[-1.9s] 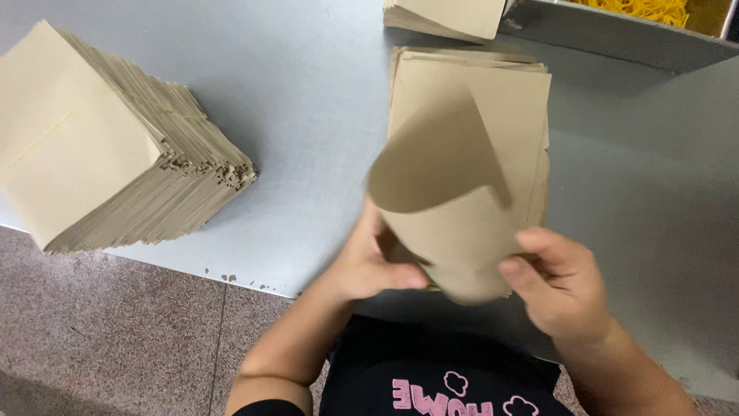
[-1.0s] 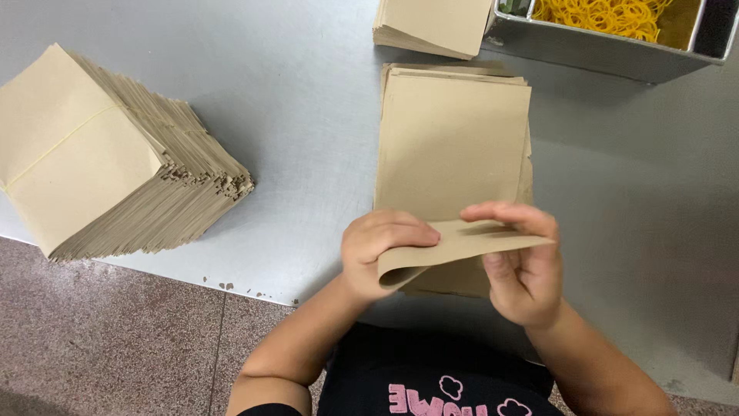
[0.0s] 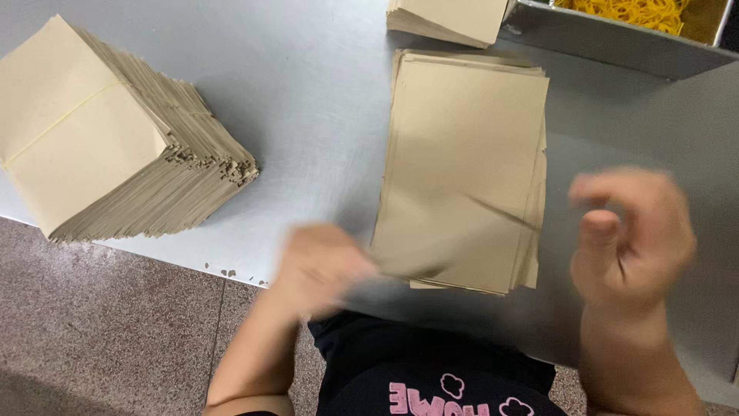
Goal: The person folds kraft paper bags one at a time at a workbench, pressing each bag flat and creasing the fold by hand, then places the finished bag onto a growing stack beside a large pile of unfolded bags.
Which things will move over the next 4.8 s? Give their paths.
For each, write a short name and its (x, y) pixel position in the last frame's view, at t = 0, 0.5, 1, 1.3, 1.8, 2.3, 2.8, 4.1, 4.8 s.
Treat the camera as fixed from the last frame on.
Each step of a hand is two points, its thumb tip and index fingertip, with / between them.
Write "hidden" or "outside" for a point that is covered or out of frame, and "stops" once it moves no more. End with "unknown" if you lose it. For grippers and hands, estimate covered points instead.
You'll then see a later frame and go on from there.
folded kraft paper bag: (433, 240) (334, 139) (334, 139) (334, 139) (334, 139) (334, 139) (334, 139) (287, 157) (462, 285)
kraft paper bag: hidden (466, 166) (466, 166) (463, 164) (462, 162) (464, 165) (412, 225) (450, 164) (449, 149)
left hand: (355, 255)/(353, 265) (369, 239)/(369, 216) (400, 278)/(402, 259) (391, 273)/(396, 259) (404, 266)/(409, 246) (396, 271)/(397, 257) (420, 280)/(407, 201) (245, 182)/(234, 163) (450, 299)/(449, 283)
right hand: (551, 217)/(568, 208) (447, 283)/(444, 246) (444, 288)/(443, 247) (438, 280)/(440, 253) (444, 270)/(431, 249) (434, 278)/(430, 257) (483, 326)/(480, 321) (446, 268)/(424, 245) (463, 319)/(473, 287)

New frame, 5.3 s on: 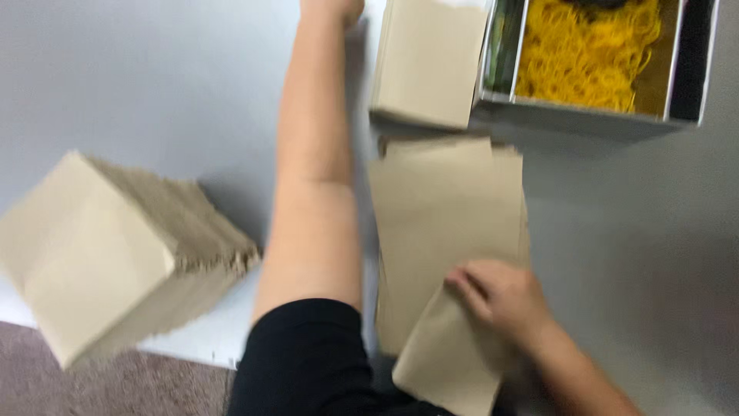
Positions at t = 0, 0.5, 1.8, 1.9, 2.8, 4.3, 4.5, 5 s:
folded kraft paper bag: (450, 352) (444, 349) (461, 335) (487, 335) (485, 343) hidden hidden hidden
kraft paper bag: (439, 220) (439, 220) (439, 220) (439, 220) (439, 220) (438, 234) (447, 236) (451, 228)
right hand: (451, 278)/(456, 275) (441, 286)/(449, 285) (468, 335)/(491, 288) (491, 347)/(518, 263) (483, 333)/(517, 312) (451, 357)/(450, 318) (449, 353)/(452, 308) (460, 350)/(456, 323)

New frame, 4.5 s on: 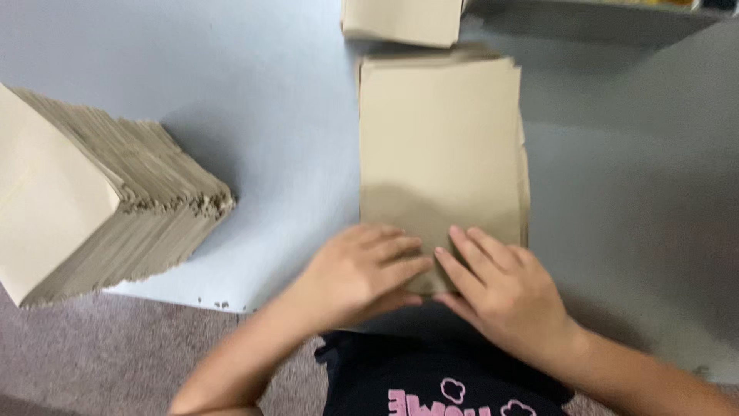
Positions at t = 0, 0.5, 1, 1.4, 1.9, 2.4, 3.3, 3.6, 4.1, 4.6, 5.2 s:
kraft paper bag: (439, 173) (443, 166) (445, 173) (444, 174) (443, 164) (444, 162) (453, 231) (447, 224) (473, 295) (324, 172) (317, 172)
left hand: (410, 289)/(422, 247) (398, 273)/(402, 261) (389, 289)/(394, 275) (384, 285)/(392, 273) (401, 291)/(396, 271) (398, 278)/(397, 264) (429, 245)/(425, 221) (417, 241)/(415, 218) (444, 308)/(404, 316) (292, 195)/(284, 217) (388, 274)/(386, 251)
right hand: (439, 292)/(441, 248) (450, 288)/(446, 262) (560, 85)/(582, 39) (545, 64)/(555, 28) (437, 295)/(426, 270) (432, 288)/(424, 259) (473, 235)/(479, 191) (479, 216)/(478, 194) (485, 237)/(501, 239) (430, 286)/(431, 243) (441, 295)/(434, 253)

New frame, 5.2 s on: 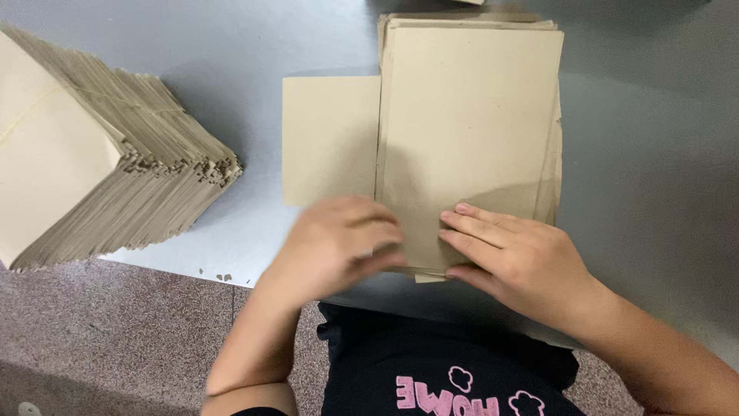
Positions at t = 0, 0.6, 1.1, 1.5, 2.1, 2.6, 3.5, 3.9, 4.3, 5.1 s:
kraft paper bag: (471, 148) (454, 140) (470, 145) (469, 141) (470, 142) (470, 141) (455, 189) (428, 169) (424, 180) (261, 145)
left hand: (397, 253)/(397, 229) (397, 269)/(410, 250) (396, 272)/(404, 258) (393, 272)/(402, 253) (406, 270)/(400, 263) (405, 256)/(400, 244) (437, 210)/(422, 172) (400, 176)/(386, 146) (397, 183)/(392, 152) (258, 193)/(225, 174)
right hand: (449, 276)/(446, 233) (457, 272)/(450, 220) (466, 264)/(454, 239) (471, 259)/(460, 238) (466, 268)/(458, 242) (454, 282)/(457, 239) (513, 190)/(498, 170) (500, 203)/(512, 189) (496, 231)/(511, 228) (449, 279)/(430, 254)

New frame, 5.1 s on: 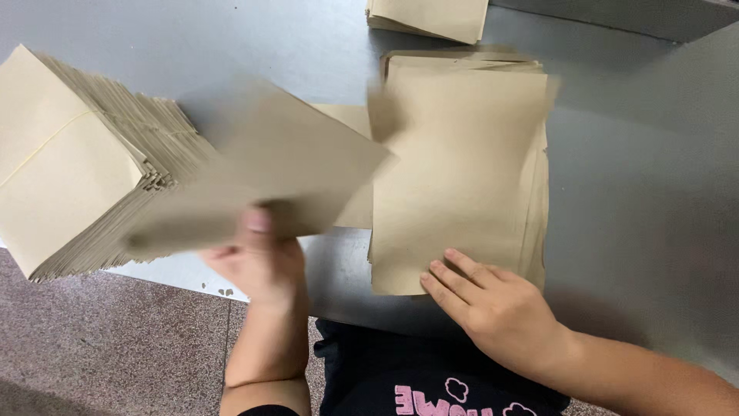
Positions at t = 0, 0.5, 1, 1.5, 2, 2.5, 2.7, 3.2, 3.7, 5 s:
kraft paper bag: (271, 168) (453, 233) (457, 305) (327, 138) (328, 173) (328, 173) (328, 173) (328, 173) (328, 173) hidden
kraft paper bag: (453, 185) (465, 175) (465, 175) (465, 175) (465, 175) (465, 175) (464, 172) (411, 202) (470, 236) (308, 161)
left hand: (263, 211)/(233, 192) (424, 232)/(417, 216) (463, 304)/(462, 298) (284, 201)/(301, 212) (353, 238)/(341, 210) (394, 290)/(408, 269) (397, 283)/(406, 264) (423, 276)/(369, 182) (449, 248)/(451, 213) (272, 178)/(237, 140)
right hand: (445, 298)/(426, 274) (499, 232)/(491, 193) (464, 284)/(480, 271) (496, 239)/(514, 201) (444, 292)/(444, 244) (448, 289)/(445, 243) (447, 289)/(446, 242) (500, 295)/(492, 282) (511, 230)/(503, 203) (454, 266)/(465, 231)

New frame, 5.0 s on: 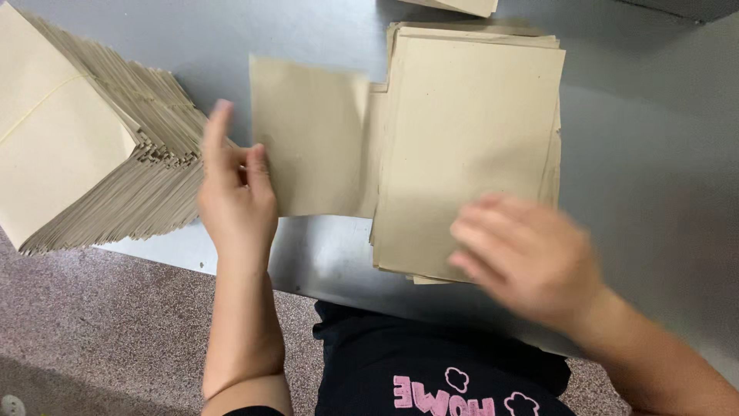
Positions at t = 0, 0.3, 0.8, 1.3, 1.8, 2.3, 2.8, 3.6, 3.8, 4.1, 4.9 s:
kraft paper bag: (309, 139) (331, 158) stops
kraft paper bag: (471, 156) (471, 156) (472, 156) (471, 150) (472, 152) (473, 153) (474, 149) (471, 150) (472, 151) (472, 151) (494, 211)
left hand: (272, 157)/(236, 116) (307, 179)/(280, 138) (403, 270)/(417, 252) (400, 270)/(423, 245) (403, 276)/(418, 248) (422, 246)/(422, 240) (395, 273)/(409, 258) (418, 259)/(401, 255) (414, 261)/(405, 255) (415, 260)/(404, 252) (460, 244)/(453, 203)
right hand: (457, 250)/(470, 215) (453, 288)/(446, 245) (456, 278)/(445, 241) (453, 264)/(450, 238) (450, 270)/(447, 239) (449, 267)/(448, 243) (457, 260)/(453, 244) (454, 269)/(448, 249) (454, 273)/(449, 252) (452, 275)/(446, 245) (530, 216)/(543, 160)

